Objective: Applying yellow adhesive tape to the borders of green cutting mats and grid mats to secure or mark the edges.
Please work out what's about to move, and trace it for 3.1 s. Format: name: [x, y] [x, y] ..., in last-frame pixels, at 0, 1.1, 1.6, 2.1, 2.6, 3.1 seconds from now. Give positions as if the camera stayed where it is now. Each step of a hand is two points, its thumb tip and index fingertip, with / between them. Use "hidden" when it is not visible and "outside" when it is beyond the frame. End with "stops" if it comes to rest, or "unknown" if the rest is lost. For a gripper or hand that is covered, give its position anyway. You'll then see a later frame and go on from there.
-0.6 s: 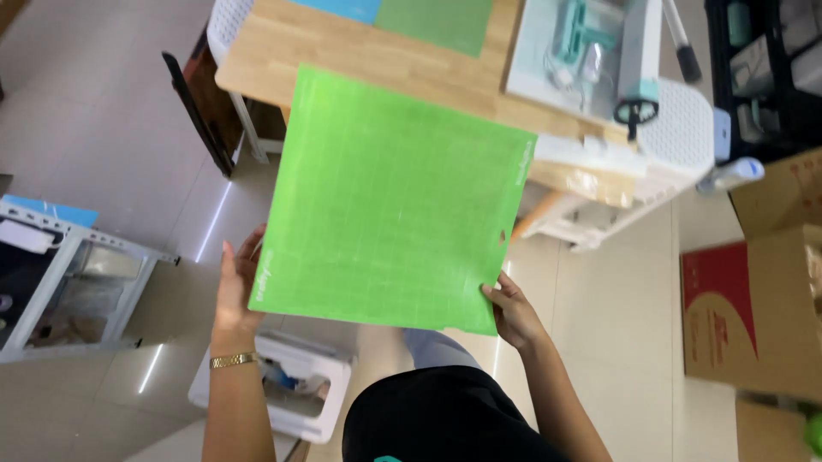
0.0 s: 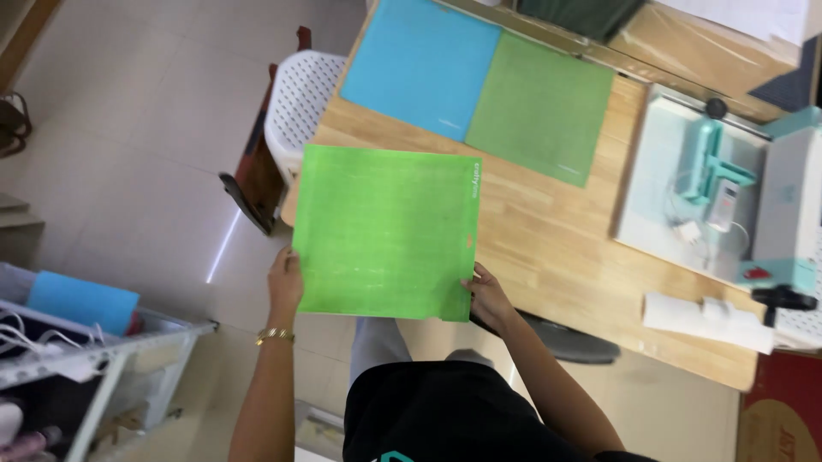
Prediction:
bright green cutting mat: [387, 232] [385, 170] [362, 178] [346, 178] [363, 182] [360, 176]
left hand: [295, 254]/[293, 244] [323, 141]/[307, 131] [284, 163]/[289, 166] [279, 230]/[279, 229] [312, 247]/[311, 246] [335, 277]/[336, 273]
right hand: [460, 280]/[458, 259] [442, 226]/[449, 222] [430, 223]/[440, 215] [406, 152]/[408, 135] [492, 229]/[490, 224] [551, 282]/[547, 281]

